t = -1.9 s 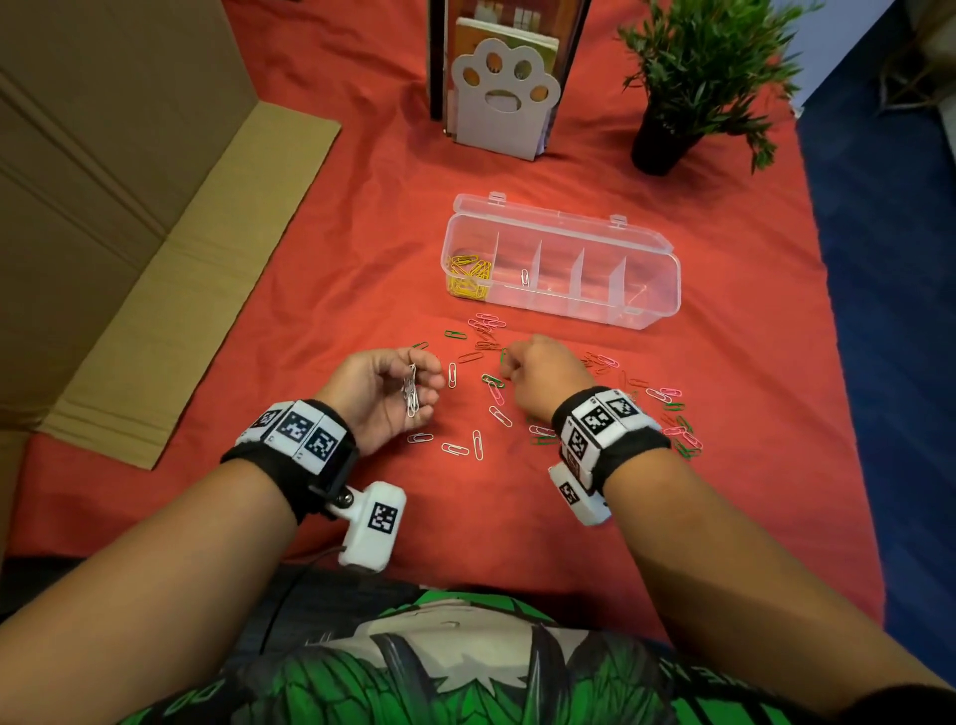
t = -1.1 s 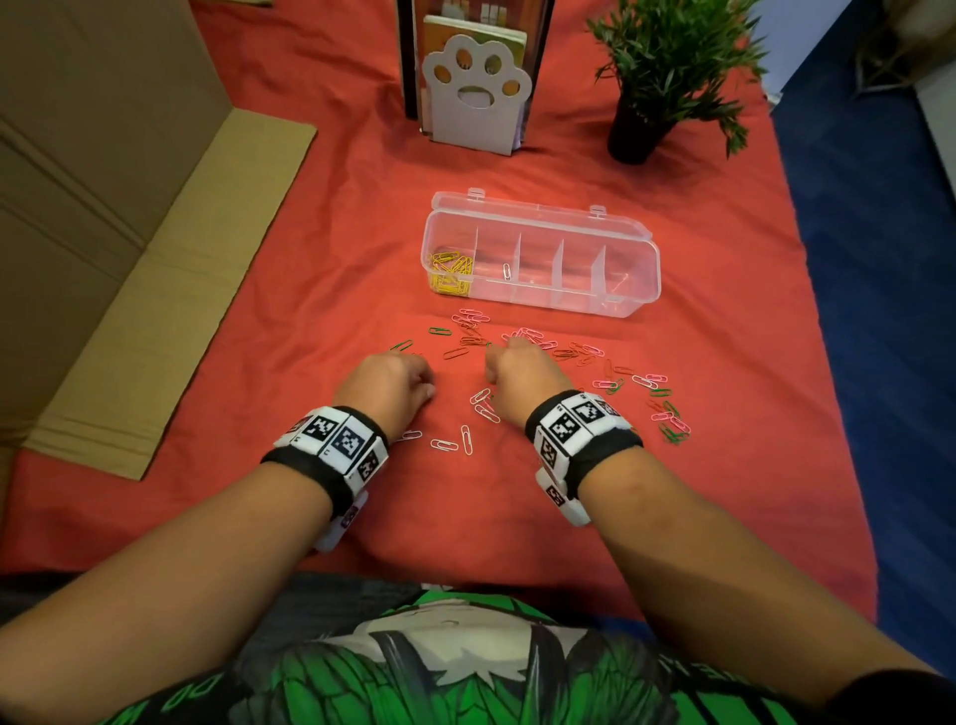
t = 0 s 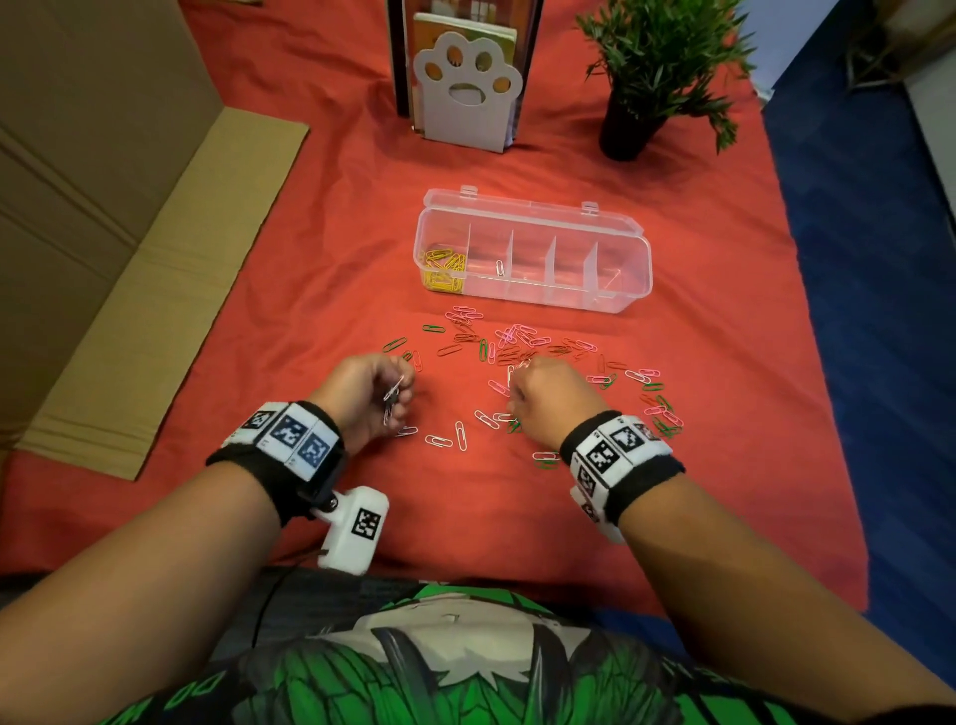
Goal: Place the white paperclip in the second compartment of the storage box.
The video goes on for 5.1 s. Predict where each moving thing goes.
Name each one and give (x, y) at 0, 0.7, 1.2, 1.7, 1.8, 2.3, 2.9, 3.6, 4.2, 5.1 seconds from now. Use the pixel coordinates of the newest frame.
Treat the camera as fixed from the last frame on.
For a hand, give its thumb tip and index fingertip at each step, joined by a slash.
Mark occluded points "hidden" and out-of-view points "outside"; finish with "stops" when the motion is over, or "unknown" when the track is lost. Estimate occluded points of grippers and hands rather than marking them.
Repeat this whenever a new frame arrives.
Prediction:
bunch of white paperclips: (391, 401) (403, 411) (412, 418) (443, 432) hidden hidden hidden hidden (502, 264) hidden
bunch of white paperclips: hidden hidden (573, 399) hidden hidden hidden hidden (602, 384) (604, 325) hidden
left hand: (403, 383)/(408, 383) (411, 428)/(402, 432) (435, 375)/(435, 394) (468, 388)/(473, 402) (476, 403)/(455, 419) (454, 425)/(444, 434) (468, 441)/(448, 428) (497, 339)/(484, 349) (505, 218)/(496, 226) (518, 368)/(517, 362)
right hand: (515, 402)/(519, 398) (500, 412)/(488, 399) (562, 374)/(557, 373) (557, 378)/(535, 368) (547, 382)/(520, 367) (539, 370)/(523, 370) (539, 394)/(535, 377) (588, 360)/(580, 351) (591, 330)/(573, 321) (588, 365)/(564, 358)

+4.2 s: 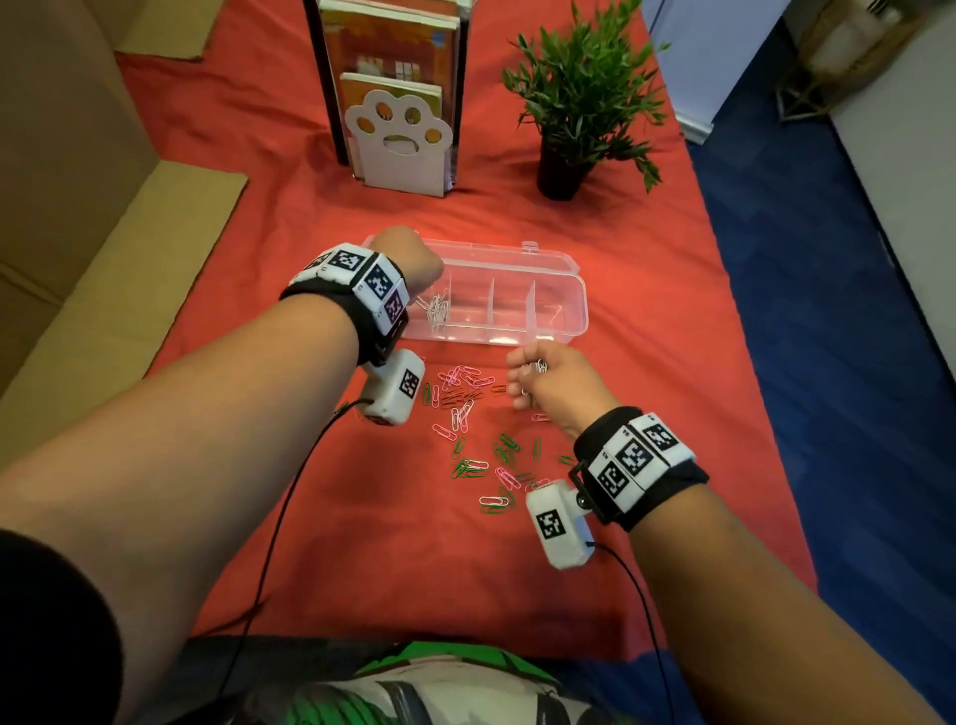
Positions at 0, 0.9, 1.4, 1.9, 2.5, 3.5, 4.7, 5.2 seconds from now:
small bunch of white paperclips: hidden hidden hidden hidden (486, 407) hidden hidden (427, 369)
small bunch of white paperclips: hidden hidden hidden hidden hidden (528, 475) hidden (537, 429)
left hand: (434, 266)/(430, 272) (459, 411)/(459, 405) (435, 438)/(428, 418) (441, 436)/(430, 431) (476, 414)/(484, 407) (457, 427)/(473, 430) (476, 464)/(471, 457) (430, 353)/(444, 349)
right hand: (527, 371)/(508, 364) (528, 405)/(506, 399) (497, 419)/(465, 404) (482, 412)/(476, 420) (583, 419)/(568, 411) (513, 484)/(499, 487) (530, 476)/(526, 481) (530, 409)/(518, 399)

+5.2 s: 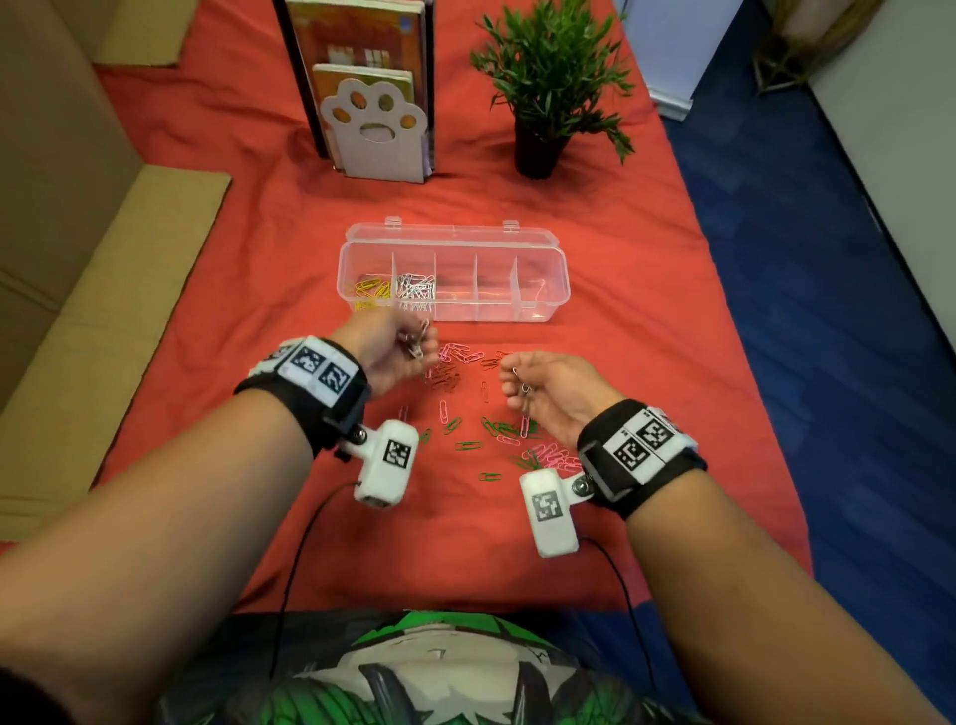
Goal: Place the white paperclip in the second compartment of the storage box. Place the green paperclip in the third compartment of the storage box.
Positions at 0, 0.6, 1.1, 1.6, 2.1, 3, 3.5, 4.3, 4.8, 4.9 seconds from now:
small bunch of white paperclips: (524, 393) (473, 313) hidden hidden hidden hidden hidden hidden hidden hidden
bunch of green paperclips: hidden hidden hidden hidden (548, 428) (569, 418) hidden hidden hidden (561, 445)
left hand: (417, 329)/(430, 323) (367, 268)/(375, 254) (372, 403)/(378, 396) (427, 439)/(433, 429) (419, 426)/(434, 410) (454, 403)/(469, 404) (496, 425)/(502, 413) (449, 404)/(464, 411) (482, 435)/(482, 422) (477, 436)/(478, 426)
right hand: (517, 376)/(504, 365) (486, 293)/(464, 293) (457, 314)/(439, 317) (476, 448)/(463, 436) (550, 421)/(539, 411) (559, 398)/(552, 400) (557, 426)/(560, 411) (528, 424)/(525, 428) (546, 421)/(537, 416) (548, 427)/(545, 422)

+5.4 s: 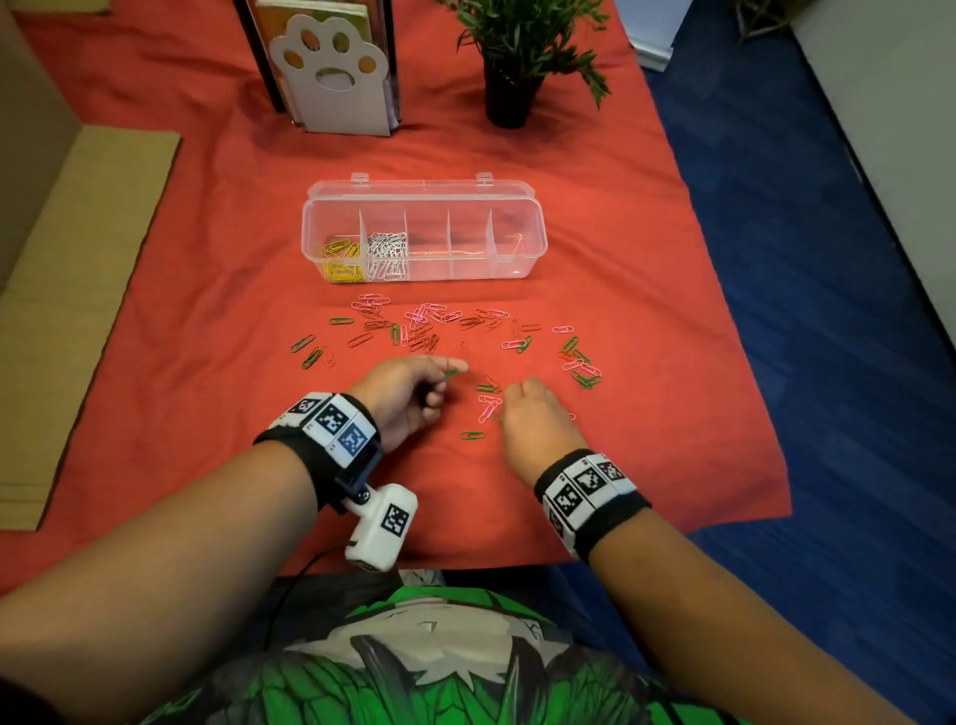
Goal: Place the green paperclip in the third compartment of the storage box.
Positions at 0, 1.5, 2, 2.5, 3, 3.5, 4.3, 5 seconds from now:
bunch of green paperclips: (424, 390) hidden hidden (452, 346) (481, 350) (486, 355) hidden hidden
bunch of green paperclips: hidden hidden hidden (621, 368) hidden hidden (517, 334) (574, 354)
left hand: (441, 381)/(465, 369) (483, 380)/(478, 383) (477, 390)/(476, 392) (472, 331)/(466, 320) (497, 335)/(520, 326) (505, 340)/(522, 324) (453, 347)/(459, 341) (434, 340)/(448, 337)
right hand: (511, 415)/(508, 403) (516, 410)/(513, 416) (515, 410)/(508, 406) (603, 345)/(603, 344) (582, 358)/(568, 358) (579, 345)/(577, 336) (486, 339)/(491, 339) (570, 331)/(554, 332)

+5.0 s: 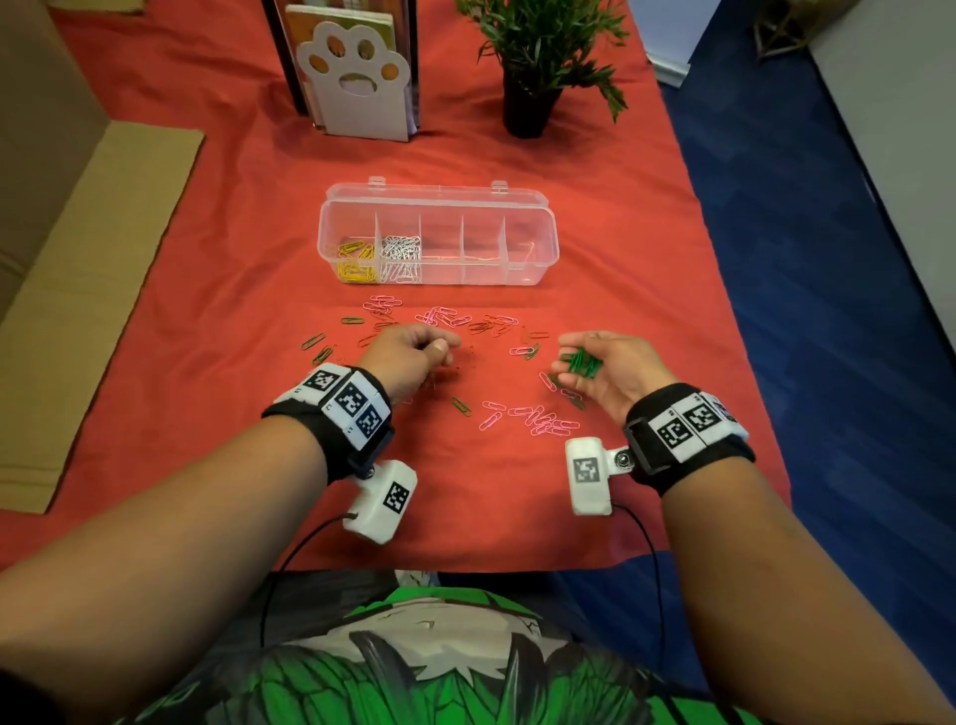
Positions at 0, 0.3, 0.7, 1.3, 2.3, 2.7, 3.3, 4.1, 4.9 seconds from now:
bunch of green paperclips: (581, 363) (589, 368) (599, 375) (615, 385) hidden hidden (589, 376) hidden (559, 341)
left hand: (442, 343)/(457, 341) (467, 409)/(471, 391) (462, 388)/(470, 384) (537, 352)/(540, 347) (516, 352)/(513, 343) (504, 333)/(509, 344) (547, 379)/(543, 381) (542, 360)/(527, 356) (450, 313)/(470, 316)
right hand: (578, 340)/(562, 340) (581, 391)/(585, 396) (571, 376)/(567, 385) (607, 367)/(588, 358) (598, 376)/(614, 371) (585, 372)/(584, 380) (568, 375)/(563, 380) (565, 379)/(573, 367) (561, 324)/(558, 331)

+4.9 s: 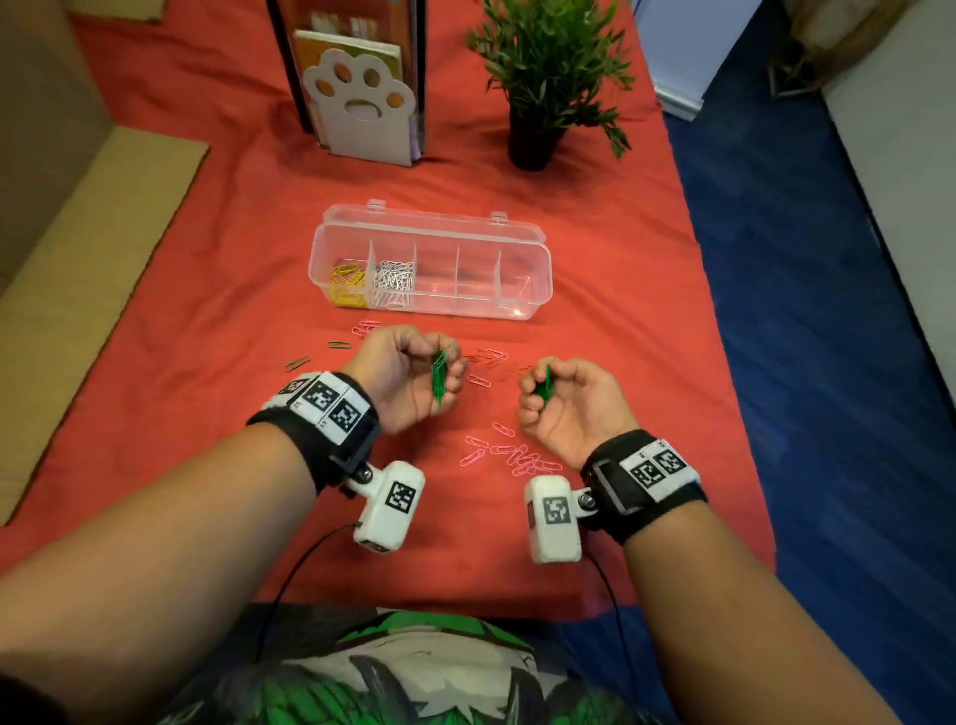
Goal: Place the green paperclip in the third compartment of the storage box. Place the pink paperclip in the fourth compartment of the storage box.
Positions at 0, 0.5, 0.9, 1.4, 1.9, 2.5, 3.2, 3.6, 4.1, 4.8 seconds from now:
bunch of green paperclips: (439, 375) (397, 314) (438, 280) stops
bunch of green paperclips: (544, 387) (499, 380) (511, 358) hidden hidden hidden hidden hidden hidden hidden
green paperclip: (339, 344) (339, 344) (339, 344) (339, 344) (339, 344) (339, 344) (339, 344) (339, 344) (406, 338) (511, 328)
left hand: (433, 352)/(453, 357) (394, 277)/(414, 283) (422, 226)/(430, 220) (281, 355)/(291, 346) (282, 374)/(298, 355) (279, 363)/(292, 351) (267, 359)/(278, 348) (304, 366)/(306, 352) (277, 346)/(277, 347) (416, 245)/(432, 233)
right hand: (546, 370)/(543, 377) (494, 361)/(471, 349) (508, 337)/(483, 333) (464, 261)/(438, 247) (571, 408)/(575, 421) (512, 395)/(506, 399) (386, 363)/(388, 347) (345, 342)/(331, 341) (340, 337)/(340, 328) (512, 324)/(510, 332)

